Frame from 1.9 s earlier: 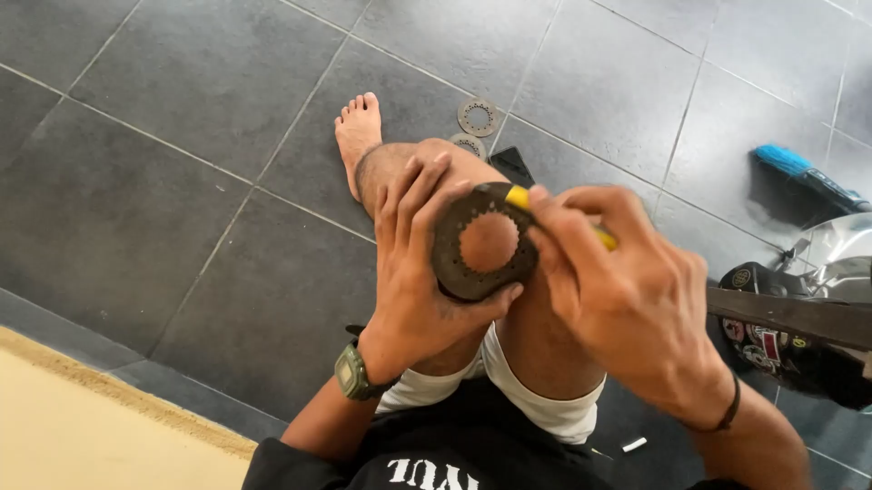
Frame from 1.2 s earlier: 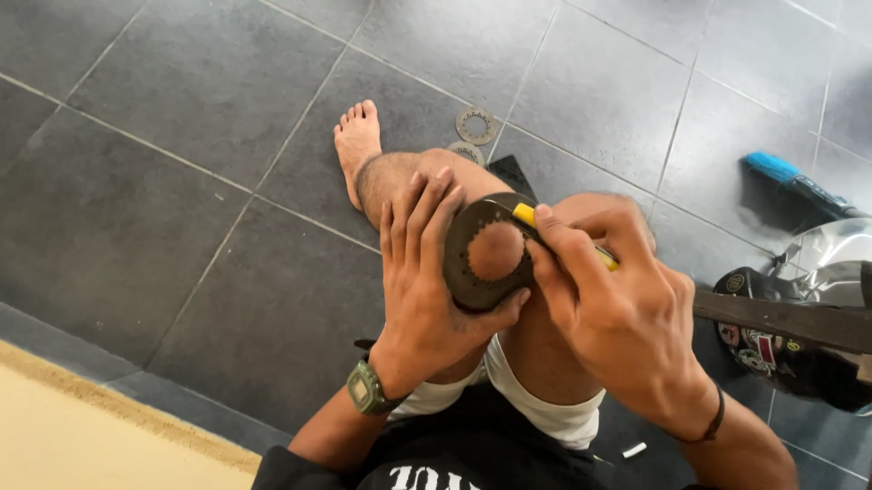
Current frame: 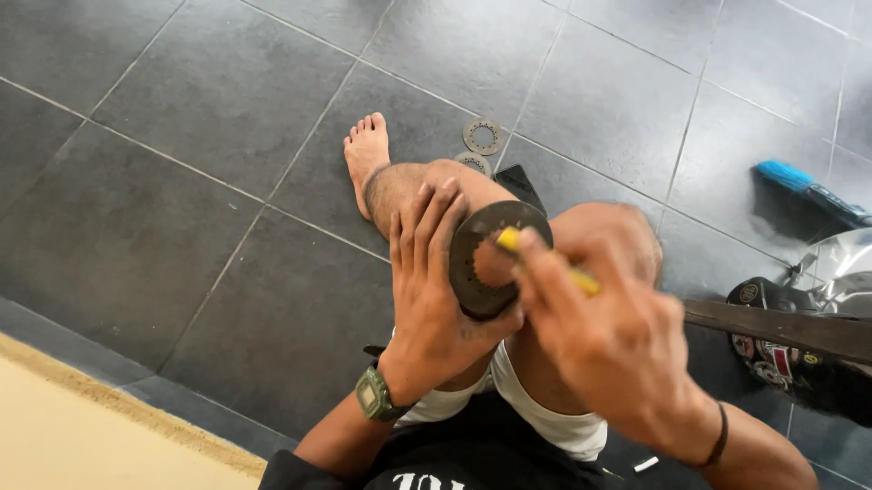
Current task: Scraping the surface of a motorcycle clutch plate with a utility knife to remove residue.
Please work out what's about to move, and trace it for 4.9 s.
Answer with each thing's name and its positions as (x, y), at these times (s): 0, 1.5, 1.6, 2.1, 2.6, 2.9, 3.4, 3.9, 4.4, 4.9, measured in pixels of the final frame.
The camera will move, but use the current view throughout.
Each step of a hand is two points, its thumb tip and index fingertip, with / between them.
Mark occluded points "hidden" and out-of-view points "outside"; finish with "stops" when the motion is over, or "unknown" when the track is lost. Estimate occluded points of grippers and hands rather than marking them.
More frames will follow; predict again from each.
yellow utility knife: (542, 257) (558, 241) (545, 251) (554, 244) (566, 232) (536, 266) (548, 250) (555, 240) (531, 258) (536, 250)
right hand: (519, 276)/(522, 233) (529, 242)/(540, 221) (520, 267)/(527, 226) (531, 249)/(529, 222) (538, 252)/(543, 214) (513, 276)/(514, 238) (526, 269)/(530, 227) (526, 248)/(535, 220) (509, 276)/(513, 233) (514, 267)/(513, 224)

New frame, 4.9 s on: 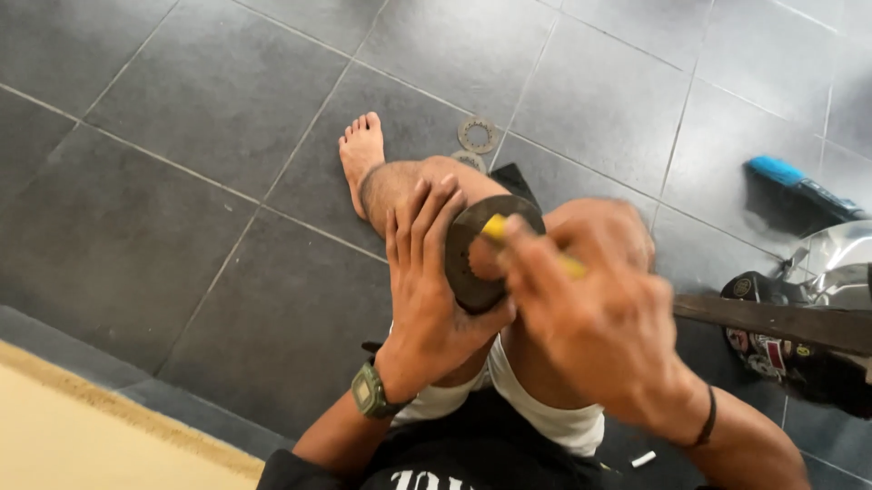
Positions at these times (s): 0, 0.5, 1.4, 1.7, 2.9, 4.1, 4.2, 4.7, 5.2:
yellow utility knife: (529, 246) (551, 230) (538, 253) (526, 263) (562, 231) (556, 200) (555, 191) (542, 203) (564, 230)
left hand: (521, 291)/(460, 199) (523, 286)/(462, 200) (517, 294)/(461, 197) (526, 282)/(461, 191) (542, 295)/(455, 201) (531, 297)/(447, 203) (534, 298)/(443, 204) (539, 302)/(445, 200) (536, 289)/(453, 197)
right hand: (508, 264)/(506, 221) (529, 238)/(533, 206) (532, 279)/(519, 229) (510, 286)/(507, 240) (546, 240)/(569, 182) (535, 215)/(537, 180) (528, 203)/(534, 172) (522, 218)/(517, 184) (545, 235)/(548, 217)

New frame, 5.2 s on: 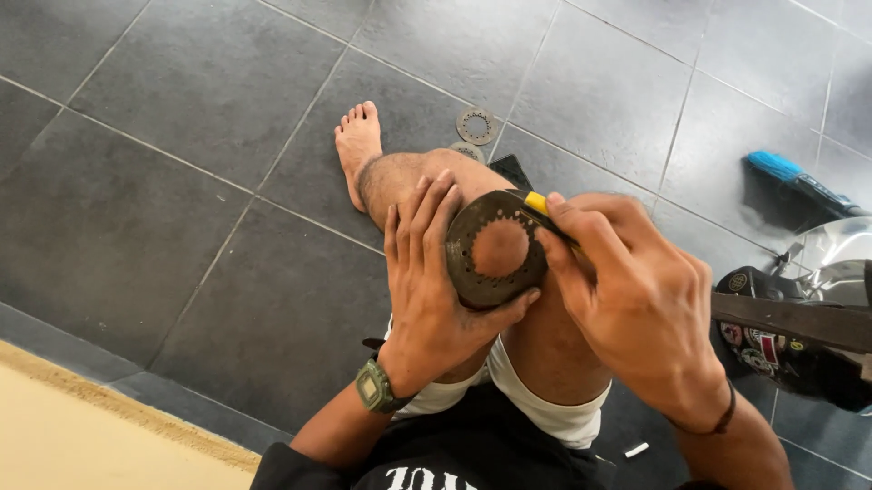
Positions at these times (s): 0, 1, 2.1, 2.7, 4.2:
yellow utility knife: (568, 225) (551, 221) (545, 235) (546, 236) (540, 241)
right hand: (548, 230)/(552, 211) (524, 227)/(534, 203) (522, 243)/(528, 217) (522, 242)/(531, 223) (523, 253)/(520, 217)

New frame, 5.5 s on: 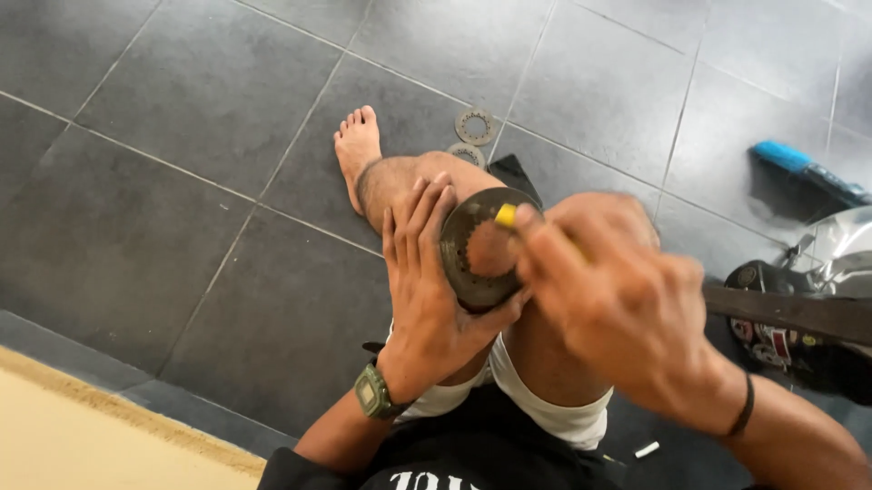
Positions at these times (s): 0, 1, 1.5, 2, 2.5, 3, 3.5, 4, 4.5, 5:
yellow utility knife: (538, 234) (533, 235) (541, 226) (540, 220) (553, 214) (523, 230) (545, 210) (517, 247) (518, 243) (537, 221)
right hand: (519, 245)/(525, 222) (516, 252)/(518, 224) (515, 240)/(532, 222) (520, 223)/(530, 211) (527, 229)/(535, 200) (508, 255)/(505, 220) (516, 225)/(532, 197) (501, 269)/(500, 225) (511, 265)/(499, 215) (516, 232)/(524, 207)

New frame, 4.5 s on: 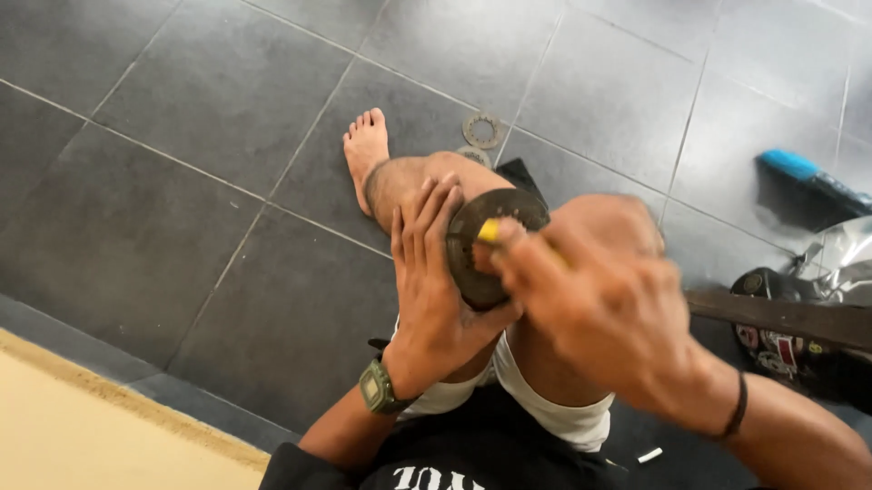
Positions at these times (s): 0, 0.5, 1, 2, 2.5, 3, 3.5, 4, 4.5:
dark metal clutch plate: (497, 248) (497, 250) (498, 249) (536, 215) (616, 84) (534, 77) (498, 96) (479, 109) (472, 107)
yellow utility knife: (522, 246) (541, 226) (532, 232) (657, 175) (663, 146) (670, 109) (598, 108) (566, 119) (561, 118)
left hand: (530, 293)/(454, 193) (532, 286)/(456, 195) (528, 289)/(457, 195) (529, 224)/(514, 183) (509, 49)/outside (462, 21)/outside (440, 51)/(510, 16) (424, 64)/(487, 31) (417, 63)/(480, 29)
right hand: (515, 268)/(503, 219) (520, 236)/(527, 211) (514, 245)/(523, 223) (630, 176)/(647, 141) unknown

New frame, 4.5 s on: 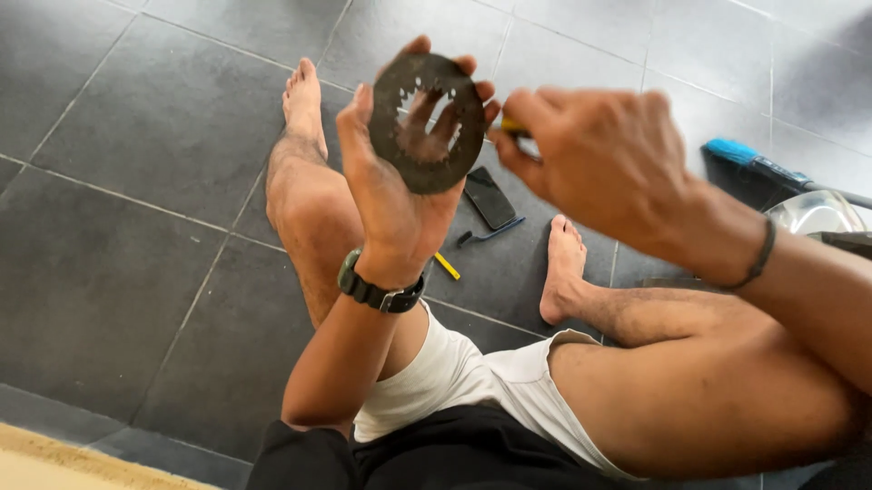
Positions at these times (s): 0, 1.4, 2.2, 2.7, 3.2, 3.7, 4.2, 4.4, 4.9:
dark metal clutch plate: (426, 122) (420, 121) (437, 119) (426, 143) (421, 167) (403, 171) (402, 173) (407, 170) (407, 168)
yellow utility knife: (515, 127) (502, 146) (508, 151) (519, 153) (514, 173) (506, 183) stops
left hand: (366, 83)/(426, 46) (353, 100)/(405, 49) (371, 82)/(433, 44) (362, 104)/(426, 70) (357, 122)/(420, 89) (336, 132)/(396, 94) stops
right hand: (489, 139)/(523, 132) (474, 161)/(520, 157) (490, 153)/(518, 143) (496, 165)/(530, 157) (492, 192)/(516, 174) (486, 194)/(533, 195) (487, 191)/(528, 192) (490, 191)/(535, 193) (485, 188)/(528, 185)

